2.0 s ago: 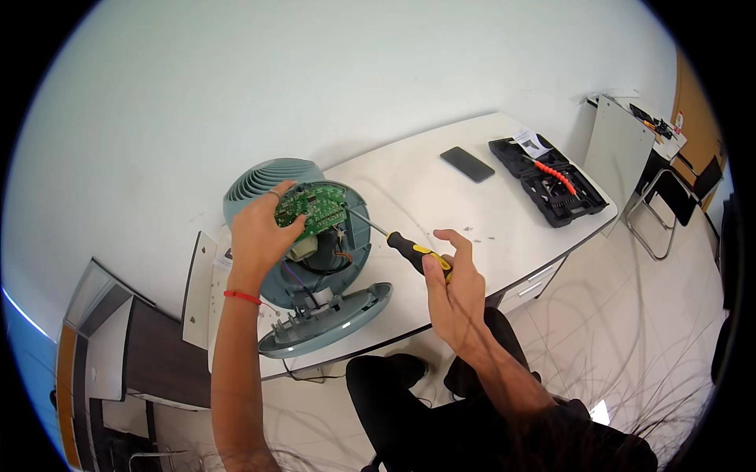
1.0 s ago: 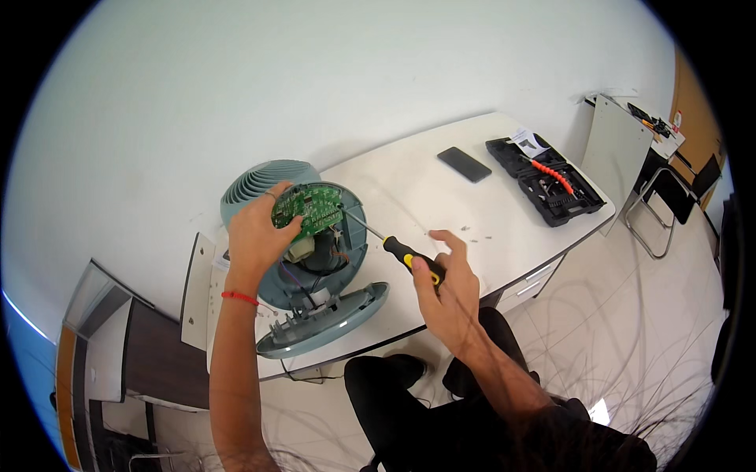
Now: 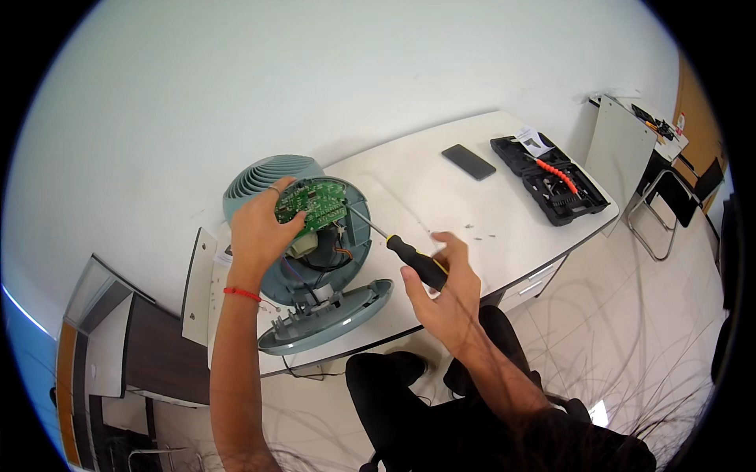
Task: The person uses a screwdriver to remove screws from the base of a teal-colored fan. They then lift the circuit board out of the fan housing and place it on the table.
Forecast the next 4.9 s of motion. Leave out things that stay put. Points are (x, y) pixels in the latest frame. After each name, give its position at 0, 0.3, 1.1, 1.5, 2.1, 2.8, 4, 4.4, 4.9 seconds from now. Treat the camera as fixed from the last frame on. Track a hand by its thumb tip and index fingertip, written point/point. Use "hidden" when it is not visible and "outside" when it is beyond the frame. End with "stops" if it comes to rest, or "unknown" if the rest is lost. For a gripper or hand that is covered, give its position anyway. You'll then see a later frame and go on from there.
black and yellow screwdriver: (398, 245) (399, 246) (405, 244) (438, 263) (498, 271) (534, 271) (496, 259) (505, 256) (529, 241)
small metal screw: (345, 203) (347, 202) (346, 202) (356, 217) (421, 221) hidden hidden hidden hidden
left hand: (301, 213)/(291, 179) (301, 213)/(291, 179) (297, 212)/(288, 173) (324, 222)/(339, 195) (402, 214)/(409, 207) (432, 213)/(432, 211) (445, 251)/(443, 248) (449, 251)/(447, 247) (474, 250)/(474, 247)
right hand: (411, 272)/(434, 237) (419, 266)/(448, 229) (422, 275)/(431, 250) (461, 294)/(471, 272) (526, 303)/(535, 280) (540, 301)/(553, 291) (502, 280)/(514, 270) (514, 279)/(526, 270) (537, 263)/(547, 256)

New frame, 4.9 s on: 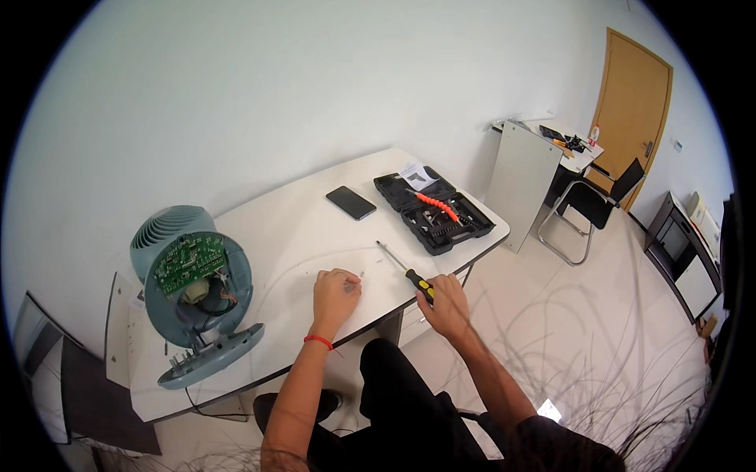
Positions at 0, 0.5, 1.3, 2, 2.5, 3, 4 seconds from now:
black and yellow screwdriver: (409, 273) (432, 259) (438, 256) (448, 264) (436, 309) (406, 300) (440, 259)
left hand: (356, 287)/(355, 284) (384, 261)/(385, 259) (389, 239)/(390, 236) (395, 249)/(393, 250) (393, 243)/(391, 239) (342, 252)/(343, 249) (396, 248)/(397, 245)
right hand: (420, 293)/(429, 285) (446, 268)/(454, 272) (467, 260)/(464, 274) (470, 275)/(467, 284) (451, 327)/(458, 324) (420, 317)/(431, 311) (465, 264)/(463, 274)

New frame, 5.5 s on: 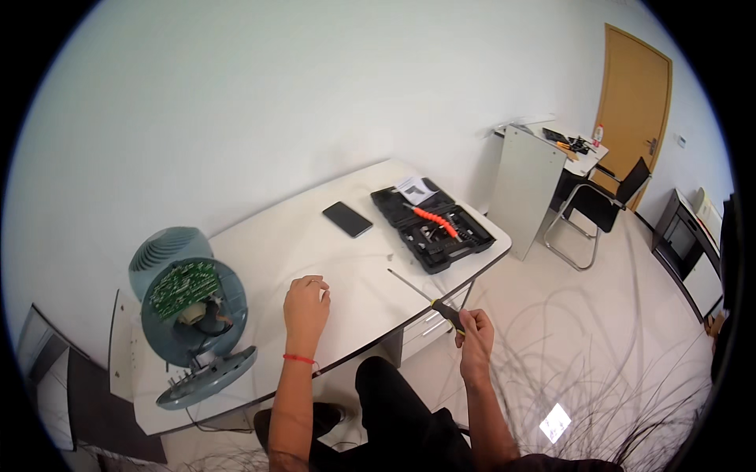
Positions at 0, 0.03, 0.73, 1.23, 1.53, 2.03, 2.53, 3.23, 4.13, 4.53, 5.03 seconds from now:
black and yellow screwdriver: (432, 303) (426, 306) (369, 329) (231, 330) (234, 319) (244, 319) (245, 318) (232, 323) (222, 323) (232, 320) (240, 319)
left hand: (324, 292)/(323, 288) (323, 296)/(322, 290) outside (166, 297)/(157, 261) (174, 299)/(169, 267) (174, 301)/(168, 266) (173, 302)/(167, 269) (170, 303)/(164, 271) (164, 302)/(153, 271) stops
right hand: (464, 309)/(460, 322) (459, 310)/(456, 323) (409, 334)/(409, 332) (255, 353)/(260, 337) (254, 344)/(259, 331) (261, 342)/(268, 330) (263, 341)/(269, 328) (239, 359)/(252, 333) (218, 360)/(238, 342) (230, 352)/(251, 336) (246, 349)/(264, 327)

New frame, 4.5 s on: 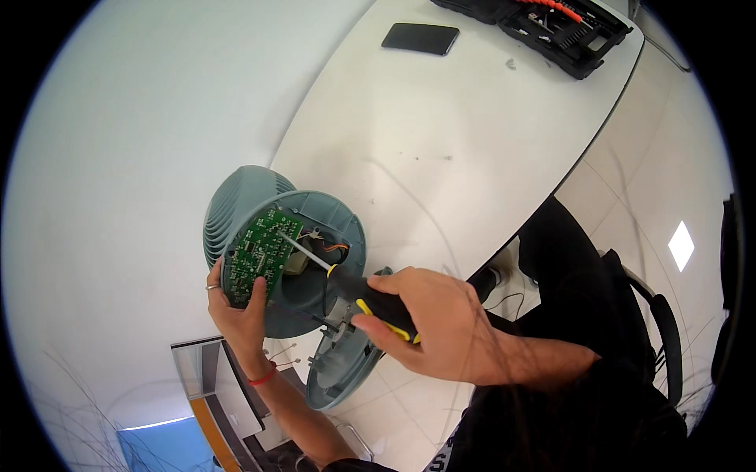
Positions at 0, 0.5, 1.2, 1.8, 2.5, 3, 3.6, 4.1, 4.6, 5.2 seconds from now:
black and yellow screwdriver: (340, 277) (351, 267) (356, 261) (356, 253) (357, 255) (353, 263) (358, 257) (357, 260) (354, 266) (356, 257)
small metal screw: (281, 234) (284, 232) (288, 220) (293, 217) stops
left hand: (258, 278)/(226, 256) (259, 277)/(227, 254) (262, 272)/(231, 249) (263, 269)/(230, 247) (262, 270)/(230, 246) (264, 269)/(231, 246) stops
right hand: (359, 326)/(379, 285) (379, 305)/(392, 261) (388, 293)/(406, 235) (399, 279)/(410, 220) (401, 287)/(403, 226) (390, 296)/(397, 238) (401, 280)/(407, 243) (398, 283)/(403, 247) (388, 290)/(395, 255) (402, 276)/(386, 249)

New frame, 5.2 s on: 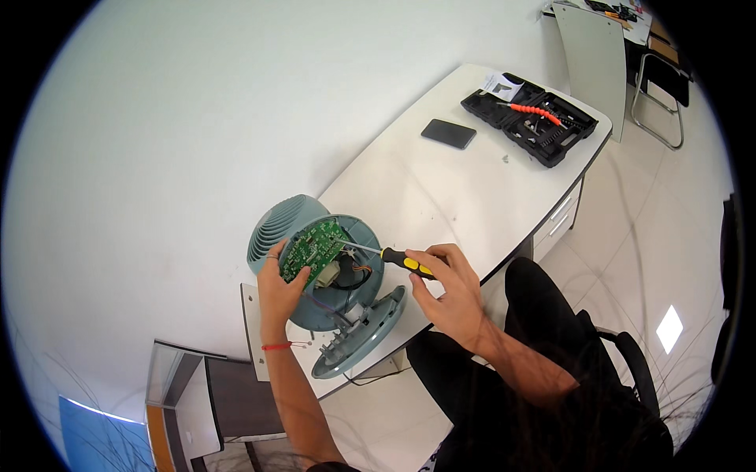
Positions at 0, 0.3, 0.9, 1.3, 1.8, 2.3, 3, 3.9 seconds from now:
black and yellow screwdriver: (390, 255) (401, 254) (495, 249) (527, 270) (535, 254) (485, 238) (375, 269) (375, 269)
small metal screw: (338, 241) (343, 246) (408, 238) (464, 257) hidden hidden hidden hidden
left hand: (306, 267)/(288, 240) (289, 270)/(269, 243) (431, 295)/(415, 273) (448, 261)/(449, 252) (448, 230)/(445, 229) (464, 282)/(461, 272) (302, 272)/(276, 241) (307, 270)/(289, 244)
right hand: (416, 276)/(411, 251) (430, 270)/(427, 246) (539, 246)/(526, 250) (563, 269)/(554, 275) (571, 259)/(562, 262) (512, 253)/(515, 246) (401, 292)/(406, 270) (401, 289)/(410, 270)

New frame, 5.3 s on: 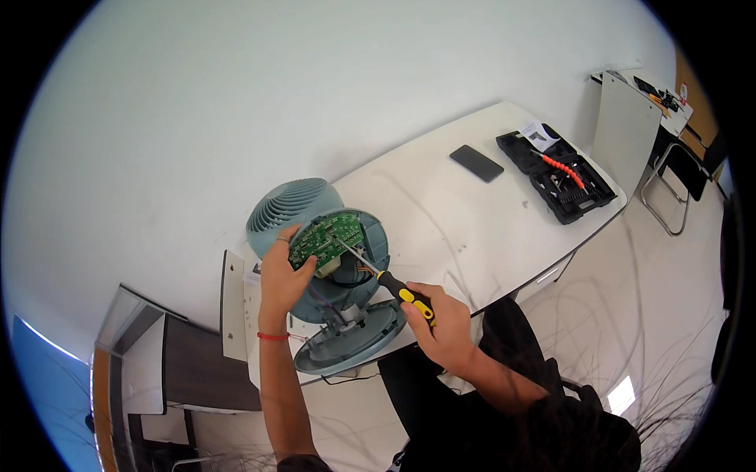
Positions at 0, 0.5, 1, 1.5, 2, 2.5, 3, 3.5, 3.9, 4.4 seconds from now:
black and yellow screwdriver: (384, 278) (389, 276) (391, 267) (394, 269) (396, 271) (397, 270) (395, 271) (395, 275) (395, 276) (422, 277)
small metal screw: (335, 238) (343, 240) (342, 237) (344, 235) (345, 235) (346, 234) (343, 234) (344, 235) (345, 237) (355, 238)
right hand: (400, 310)/(409, 288) (406, 304)/(421, 275) (416, 295)/(429, 266) (419, 301)/(432, 261) (422, 301)/(442, 257) (421, 299)/(442, 266) (421, 303)/(434, 270) (420, 300)/(444, 261) (417, 295)/(422, 279) (451, 292)/(456, 283)

